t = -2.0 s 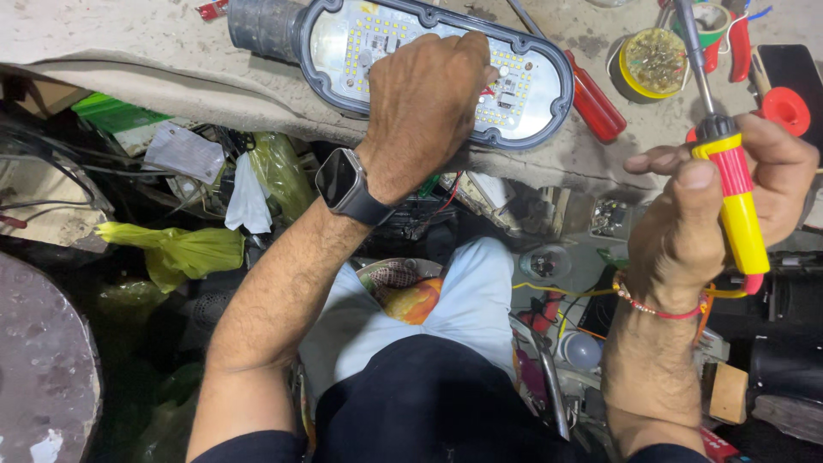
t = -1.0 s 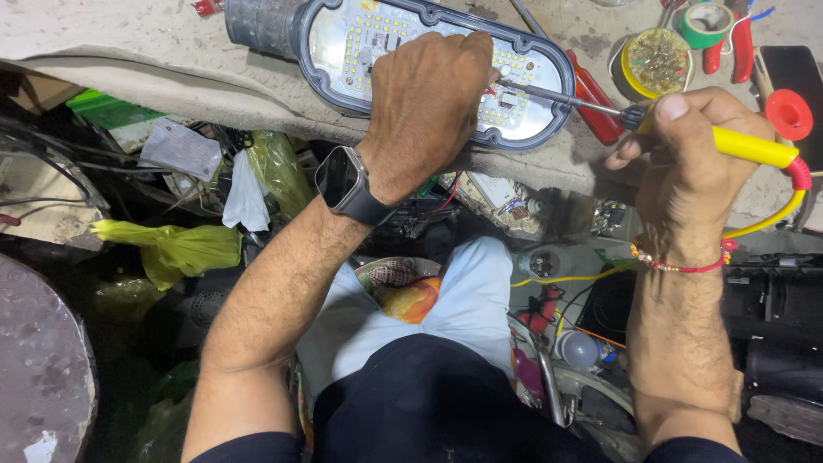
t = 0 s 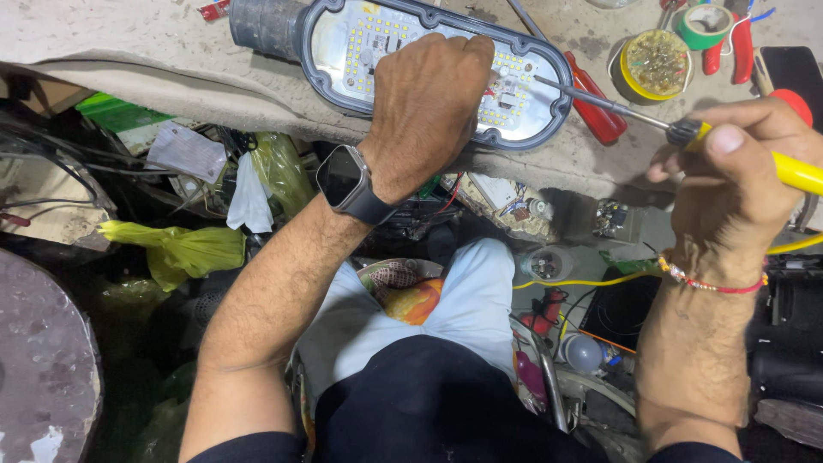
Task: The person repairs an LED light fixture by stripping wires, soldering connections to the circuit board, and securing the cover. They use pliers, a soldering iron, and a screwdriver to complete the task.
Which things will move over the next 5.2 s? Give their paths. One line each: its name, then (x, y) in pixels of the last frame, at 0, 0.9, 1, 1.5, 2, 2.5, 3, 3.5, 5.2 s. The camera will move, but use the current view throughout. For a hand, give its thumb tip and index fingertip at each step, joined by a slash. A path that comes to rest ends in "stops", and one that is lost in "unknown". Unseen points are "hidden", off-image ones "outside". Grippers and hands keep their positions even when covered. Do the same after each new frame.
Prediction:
grey LED light fixture: (418, 71) (418, 71) (418, 71) (418, 71) (379, 70) (447, 138) (383, 102) (382, 117) (413, 116)
yellow and red soldering iron: (727, 145) outside outside (751, 288) stops
red and black wires: (489, 90) (493, 91) (498, 96) (486, 103) (343, 93) stops
left hand: (490, 75)/(474, 60) (495, 84)/(482, 84) (500, 86)/(484, 85) (491, 81)/(483, 47) (307, 119)/(294, 105) (407, 209)/(407, 179) (309, 109)/(314, 80) (327, 116)/(329, 89) (350, 84)/(347, 69)
right hand: (731, 152)/(707, 153) outside outside (661, 263)/(664, 266) (461, 189)/(491, 12) (417, 248)/(524, 167) (420, 260)/(436, 189) outside (441, 48)/(413, 26)

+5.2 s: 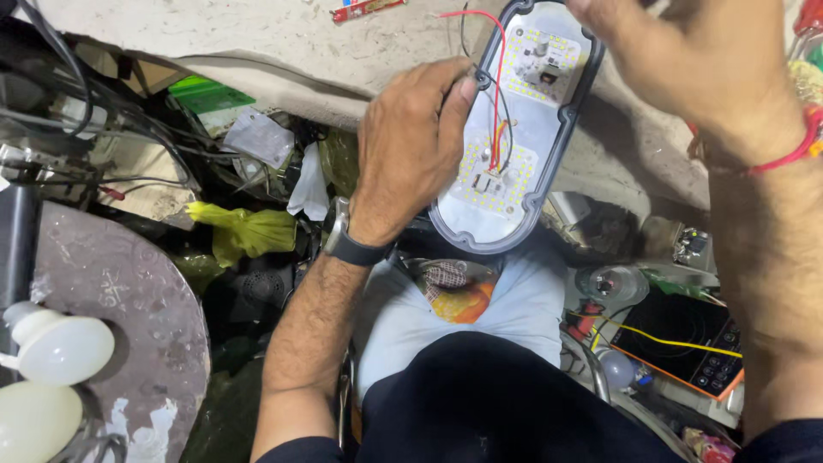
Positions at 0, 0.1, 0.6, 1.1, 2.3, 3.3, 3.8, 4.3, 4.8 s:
grey LED light fixture: (517, 116) (510, 112) (487, 120) (481, 106) (475, 113) (489, 42) (482, 54) (476, 55) (464, 61)
red and black wires: (499, 71) (499, 71) (507, 79) (489, 67) (477, 97) (524, 48) (551, 54) (537, 55) (517, 57)
left hand: (471, 80)/(466, 65) (473, 74)/(456, 70) (509, 101)/(494, 85) (494, 94)/(478, 57) (458, 201)/(411, 94) (496, 71)/(504, 11) (510, 51)/(503, 41) (490, 49)/(491, 40) (483, 55)/(489, 36)
right hand: (574, 53)/(552, 30) (575, 56)/(551, 36) (567, 69)/(522, 25) (564, 29)/(555, 24) (519, 63)/(523, 49) (539, 48)/(578, 46) (560, 71)/(577, 29) (558, 79)/(575, 31) (550, 63)/(568, 55)

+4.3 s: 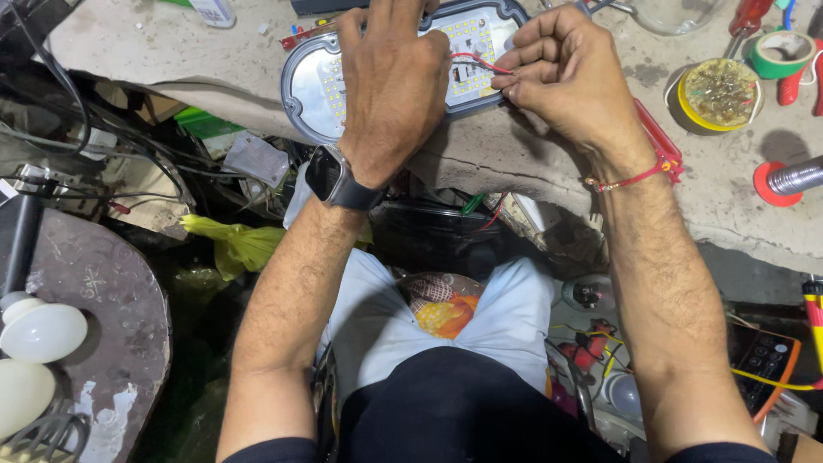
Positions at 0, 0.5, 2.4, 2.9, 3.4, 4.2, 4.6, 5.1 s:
red and yellow pliers: hidden hidden hidden hidden hidden (516, 364) (516, 265) (483, 178)
red and black wires: (469, 60) (457, 62) hidden hidden (440, 107) (451, 107) (454, 116) (446, 124)
right hand: (509, 85)/(519, 42) (501, 72)/(515, 62) (495, 367)/(489, 331) (492, 301)/(500, 295) unknown

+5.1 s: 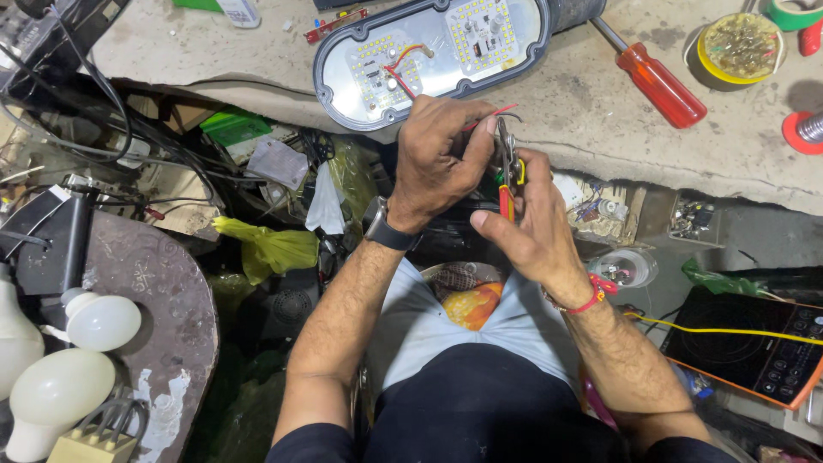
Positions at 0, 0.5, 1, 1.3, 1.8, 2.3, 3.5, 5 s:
red and black wires: (465, 122) (464, 123) (464, 125) (464, 126) (460, 128) (460, 121) (453, 122) (446, 122)
left hand: (491, 123)/(489, 116) (488, 122)/(486, 115) (489, 124)/(486, 118) (488, 126)/(487, 121) (484, 124)/(484, 118) (480, 121)/(484, 117) (480, 126)/(484, 116) (472, 126)/(472, 121)
right hand: (484, 223)/(511, 163) (475, 213)/(502, 156) (471, 212)/(503, 146) (472, 214)/(497, 150) (473, 215)/(492, 150) (466, 214)/(482, 155) (496, 226)/(497, 176) (475, 215)/(506, 154)

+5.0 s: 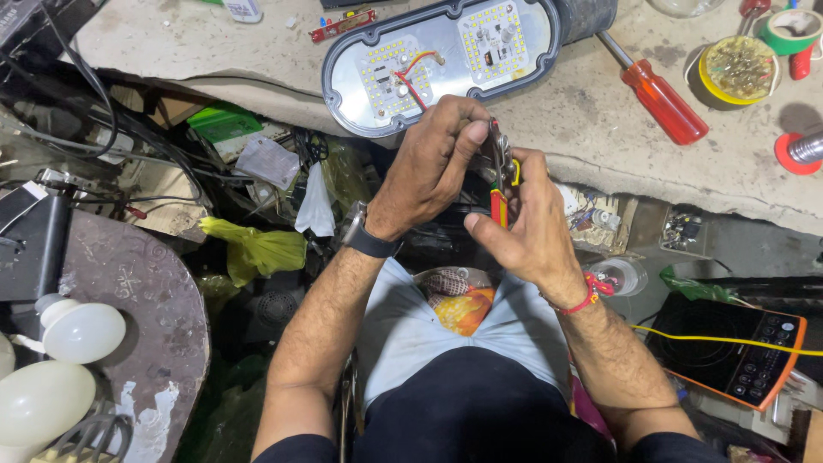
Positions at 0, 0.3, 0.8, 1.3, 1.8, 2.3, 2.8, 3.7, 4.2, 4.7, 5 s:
red and yellow pliers: (500, 177) (503, 179) (505, 172) (542, 159) (501, 174) (500, 173) (503, 171) (796, 199) hidden hidden hidden
red and black wires: (457, 122) (457, 125) (456, 127) (453, 119) (457, 118) (454, 128) (454, 132) (457, 133) (472, 118) (477, 118) (469, 127)
left hand: (483, 128)/(482, 123) (482, 130)/(479, 125) (482, 131)/(481, 126) (470, 114)/(475, 101) (481, 125)/(477, 90) (484, 123)/(474, 94) (483, 125)/(461, 85) (483, 125)/(460, 77) (475, 147)/(478, 86) (474, 143)/(495, 116) (473, 140)/(481, 125)
right hand: (477, 217)/(510, 158) (472, 221)/(495, 169) (482, 220)/(492, 179) (511, 202)/(521, 154) (465, 217)/(506, 156) (464, 211)/(511, 156) (472, 207)/(508, 161) (701, 200)/(774, 148) unknown

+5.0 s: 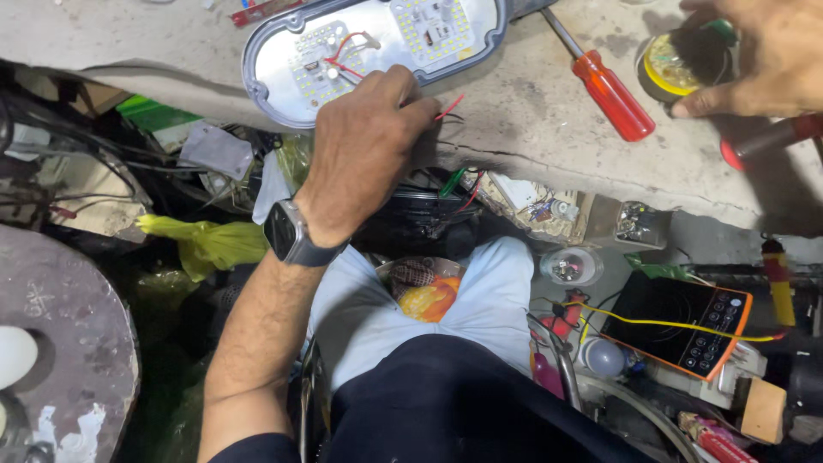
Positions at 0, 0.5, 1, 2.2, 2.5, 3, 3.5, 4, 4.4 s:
grey LED light fixture: (392, 41) (392, 41) (392, 41) (392, 41) (392, 41) (392, 41) (402, 50) (418, 64) (409, 67)
yellow flux tin: (682, 64) (577, 132) (465, 138) (459, 146) (454, 148) (669, 38) (691, 52) stops
red and black wires: (418, 113) (400, 115) (406, 121) (402, 112) (399, 113) (392, 123) (396, 131) (430, 48) (426, 108)
left hand: (423, 128)/(431, 111) (428, 108)/(424, 98) (430, 112)/(426, 100) (431, 116)/(429, 106) (434, 124)/(432, 118) (416, 128)/(418, 113) (416, 151)/(418, 125) (452, 77)/(432, 63) (429, 85)/(408, 90)
right hand: (686, 121)/(708, 21) (552, 184)/(592, 83) (455, 179)/(479, 76) (454, 184)/(473, 83) (458, 182)/(474, 89) (611, 69)/(716, 3) (528, 60)/outside (527, 83)/(541, 25) (532, 88)/(547, 31)

